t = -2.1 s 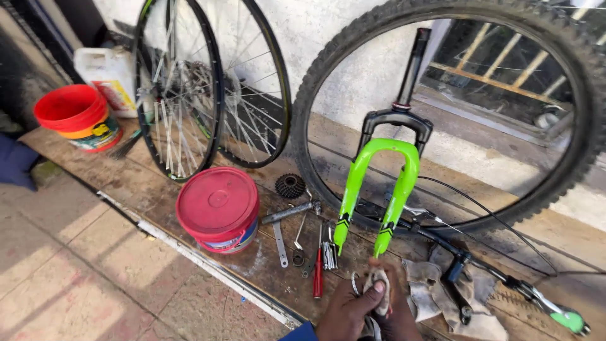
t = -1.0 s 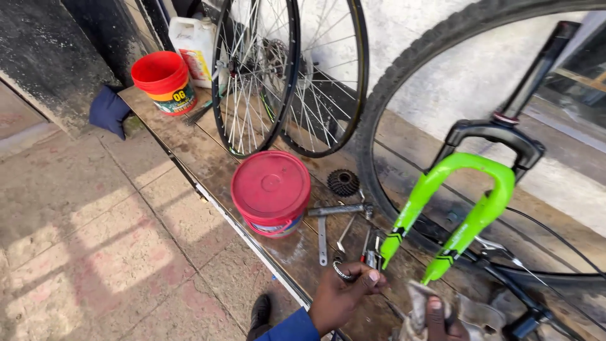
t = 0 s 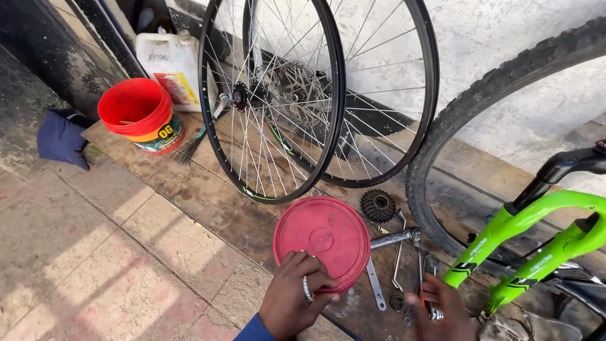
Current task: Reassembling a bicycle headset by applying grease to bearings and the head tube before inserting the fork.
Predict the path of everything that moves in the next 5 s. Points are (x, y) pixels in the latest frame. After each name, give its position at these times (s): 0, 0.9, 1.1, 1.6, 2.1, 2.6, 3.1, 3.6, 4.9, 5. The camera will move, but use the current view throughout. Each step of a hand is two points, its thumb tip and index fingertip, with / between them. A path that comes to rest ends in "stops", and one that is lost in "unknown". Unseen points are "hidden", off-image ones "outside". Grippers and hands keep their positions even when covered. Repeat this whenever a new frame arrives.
caged ball bearing ring: (307, 289) (249, 274) (250, 271) (263, 275) (298, 292) (394, 339) outside outside outside outside
round red grease tub lid: (322, 242) (302, 228) (304, 228) (313, 231) (324, 246) (345, 266) hidden hidden hidden hidden
left hand: (339, 293)/(333, 285) (303, 280)/(296, 268) (304, 279)/(297, 267) (318, 284)/(309, 274) (337, 300)/(329, 291) outside/(423, 338) outside outside outside outside
right hand: (413, 298)/(433, 277) (309, 285)/(299, 277) (308, 283)/(288, 273) (351, 292)/(334, 288) (427, 300)/(416, 293) outside/(540, 339) outside outside outside outside

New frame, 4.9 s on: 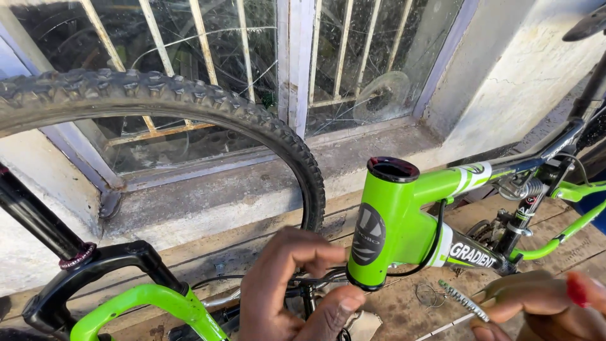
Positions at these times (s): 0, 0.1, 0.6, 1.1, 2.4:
caged ball bearing ring: (464, 300) (471, 281) (436, 173) (399, 172) (389, 169)
left hand: (360, 283)/(343, 252) (360, 266)/(344, 224) (376, 224)/(369, 189) (372, 219)/(356, 159) (376, 207)/(361, 159)
right hand: (472, 318)/(526, 277) (476, 306)/(491, 307) (460, 182)/(494, 146) (429, 187)/(487, 103) (425, 199)/(464, 100)

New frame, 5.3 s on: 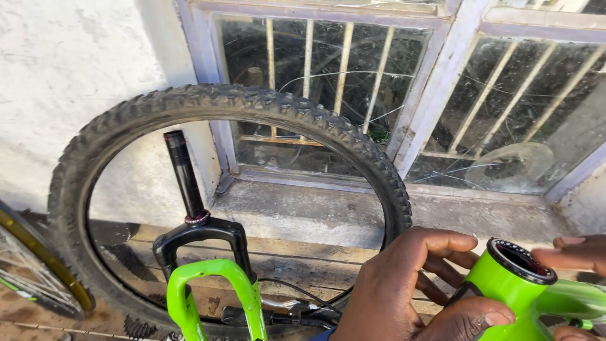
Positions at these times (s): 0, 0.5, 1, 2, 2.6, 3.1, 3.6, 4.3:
left hand: (494, 294)/(473, 235) (501, 318)/(471, 258) (504, 337)/(459, 269) outside/(483, 265) outside/(492, 263) outside/(508, 273) outside/(501, 257) outside/(503, 253)

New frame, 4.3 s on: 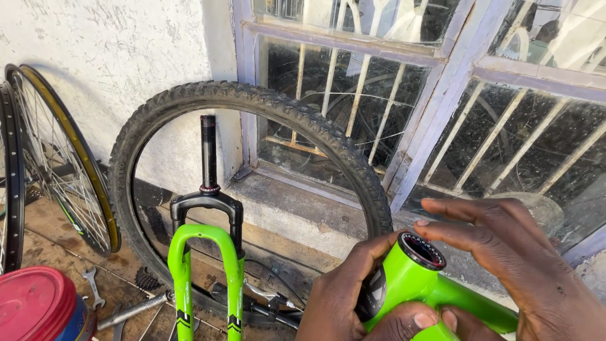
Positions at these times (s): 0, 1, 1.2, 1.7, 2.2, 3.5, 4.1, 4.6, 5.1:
left hand: (431, 307)/(418, 238) (413, 284)/(403, 231) (401, 283)/(402, 231) (414, 288)/(403, 227) (409, 275)/(399, 224) (410, 288)/(408, 232) (409, 295)/(406, 234) (412, 299)/(395, 232) (400, 283)/(405, 233)
right hand: (427, 300)/(411, 215) (422, 220)/(401, 212) (404, 225)/(389, 215) (417, 243)/(408, 203) (431, 230)/(419, 182) (414, 234)/(394, 215) (570, 178)/(429, 246) (433, 261)/(413, 196) (403, 230)/(385, 171)

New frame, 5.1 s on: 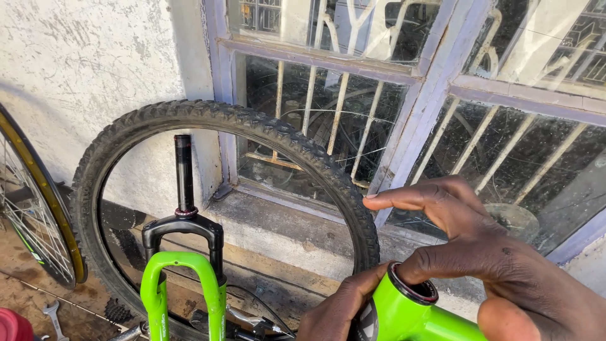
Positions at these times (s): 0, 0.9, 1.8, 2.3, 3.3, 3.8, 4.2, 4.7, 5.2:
left hand: (391, 316)/(393, 258) (414, 335)/(388, 257) outside/(396, 263) outside/(392, 262) outside/(405, 266) outside/(397, 271) outside/(397, 278) outside/(401, 275) outside/(397, 272)
right hand: (392, 256)/(369, 192) (416, 267)/(408, 234) (435, 298)/(443, 230) (399, 252)/(402, 212) (424, 270)/(416, 228) outside/(432, 224) unknown

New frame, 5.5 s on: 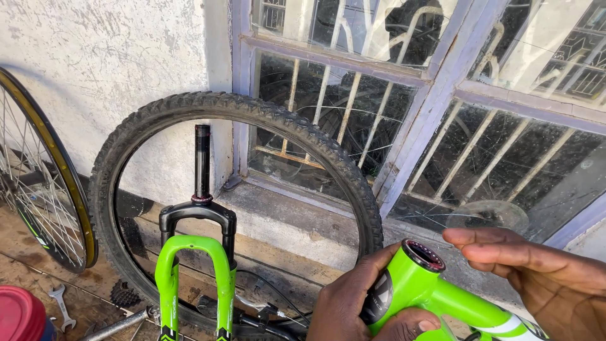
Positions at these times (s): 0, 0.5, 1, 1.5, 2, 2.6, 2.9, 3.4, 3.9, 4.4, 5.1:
round red grease tub lid: (13, 314) (13, 314) (13, 314) (13, 314) (13, 314) (13, 314) (13, 314) (13, 314) outside outside outside
left hand: (433, 312)/(418, 251) (367, 317)/(353, 260) outside outside outside outside outside outside outside outside outside
right hand: (578, 273)/(467, 252) (449, 227)/(459, 196) outside outside outside outside outside outside outside outside outside

